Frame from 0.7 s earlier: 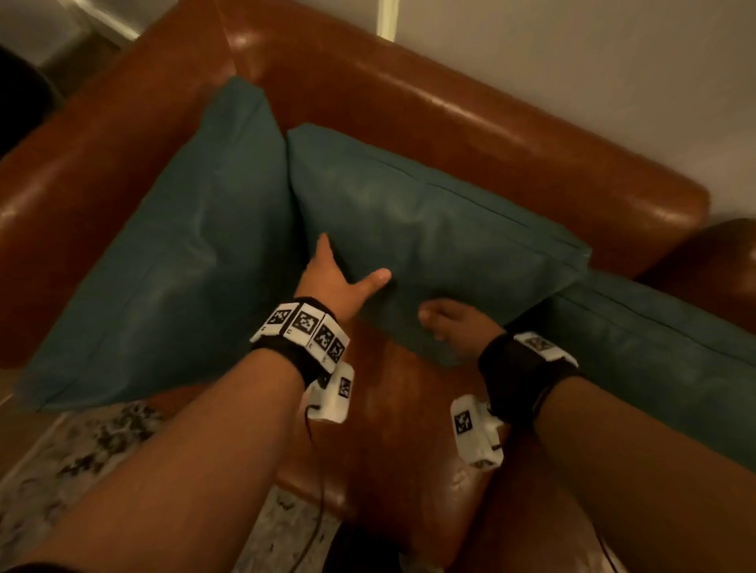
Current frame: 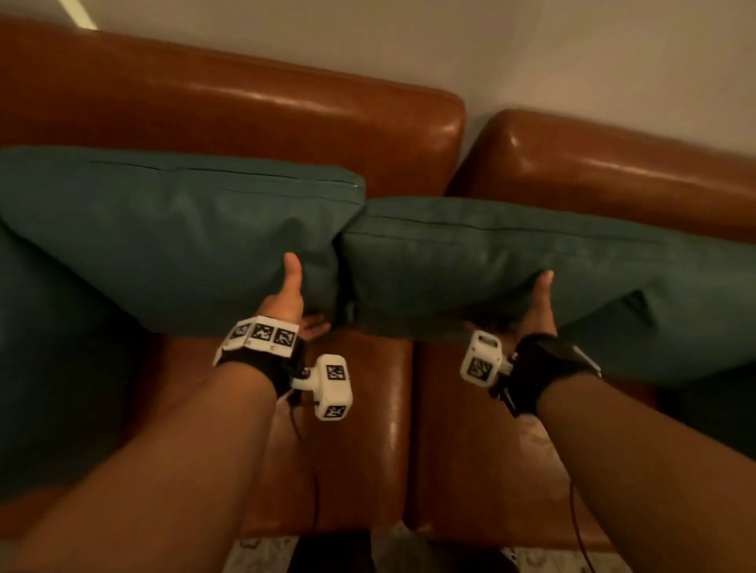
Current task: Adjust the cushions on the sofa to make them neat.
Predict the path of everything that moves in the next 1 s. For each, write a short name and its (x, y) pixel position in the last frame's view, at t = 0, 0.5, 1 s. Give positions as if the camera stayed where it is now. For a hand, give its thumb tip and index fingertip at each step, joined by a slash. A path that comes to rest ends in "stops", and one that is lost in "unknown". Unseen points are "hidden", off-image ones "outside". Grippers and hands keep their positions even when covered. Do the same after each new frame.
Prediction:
teal cushion: (195, 236) (209, 251) (209, 251)
teal cushion: (496, 272) (510, 263) (509, 265)
left hand: (290, 244)/(289, 287) (462, 232)/(429, 263) (506, 255)/(443, 281)
right hand: (537, 273)/(480, 303) (583, 251)/(576, 277) (750, 327)/(656, 347)

